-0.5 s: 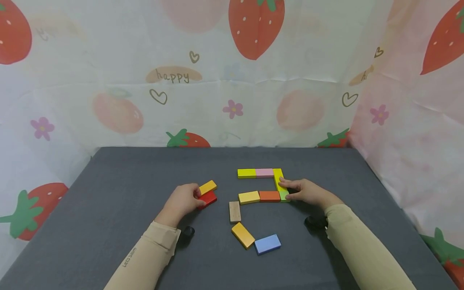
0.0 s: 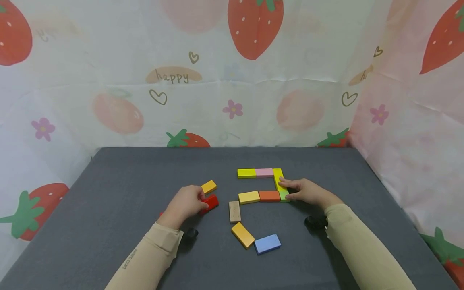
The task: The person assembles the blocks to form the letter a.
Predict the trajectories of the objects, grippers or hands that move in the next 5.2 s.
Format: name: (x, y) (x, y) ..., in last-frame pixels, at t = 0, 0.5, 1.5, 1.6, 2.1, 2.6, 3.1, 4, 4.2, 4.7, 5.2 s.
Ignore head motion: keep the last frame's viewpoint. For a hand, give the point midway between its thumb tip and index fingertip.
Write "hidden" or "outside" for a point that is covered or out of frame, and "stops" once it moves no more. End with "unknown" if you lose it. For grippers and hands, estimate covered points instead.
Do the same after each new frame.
long red block: (209, 205) (240, 195) (280, 207) (282, 210) (287, 214) (285, 217) (289, 212) stops
left hand: (205, 199) (236, 190) (275, 199) (276, 201) (281, 205) (278, 210) (278, 210) (279, 211) (280, 211) (276, 207) (253, 194)

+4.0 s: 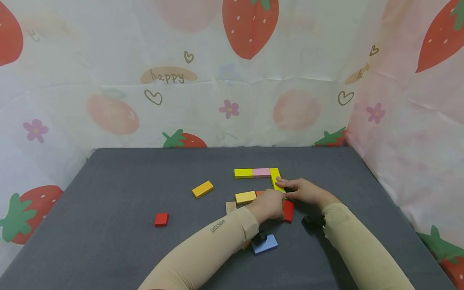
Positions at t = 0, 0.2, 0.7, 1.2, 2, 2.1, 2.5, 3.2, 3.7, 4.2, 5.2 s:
small red square block: (161, 219) (161, 219) (161, 219) (161, 219) (161, 219) (161, 219) (162, 219) (161, 221) (187, 201) (243, 204) (282, 228)
left hand: (276, 211) (277, 211) (273, 207) (250, 194) (169, 204) (165, 207) (164, 212) (163, 215) (189, 196) (239, 198) (276, 215)

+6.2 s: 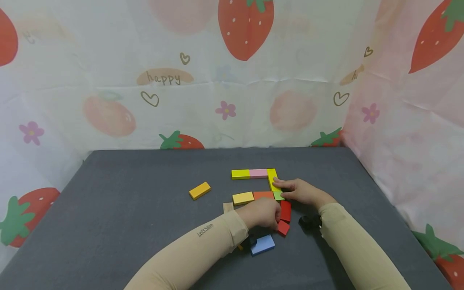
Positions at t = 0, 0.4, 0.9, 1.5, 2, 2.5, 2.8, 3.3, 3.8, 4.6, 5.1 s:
light blue block: (262, 245) (262, 245) (263, 245) (266, 243) (269, 237) stops
golden yellow block: (241, 247) (241, 247) (241, 247) (241, 247) (241, 247) (241, 247) (240, 240) (239, 238) (242, 237) (242, 237) (237, 234)
left hand: (272, 220) (270, 220) (263, 231) (262, 237) (264, 233) (255, 222) (241, 226) (236, 230) (238, 229) (238, 223) (211, 194)

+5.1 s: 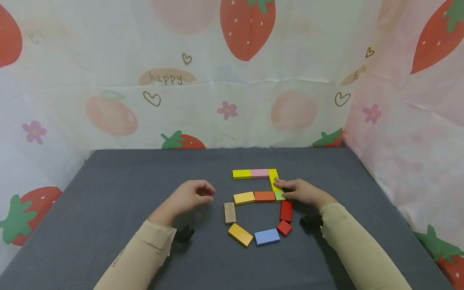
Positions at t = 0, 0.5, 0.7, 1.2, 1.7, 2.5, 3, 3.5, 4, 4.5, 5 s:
golden yellow block: (201, 190) (202, 190) (202, 190) (201, 190) (226, 186) (300, 233) (306, 241) (304, 241) (303, 239) stops
left hand: (212, 194) (197, 186) (200, 188) (199, 190) (222, 188) (288, 226) (292, 232) (290, 232) (290, 231) (287, 223) (256, 202)

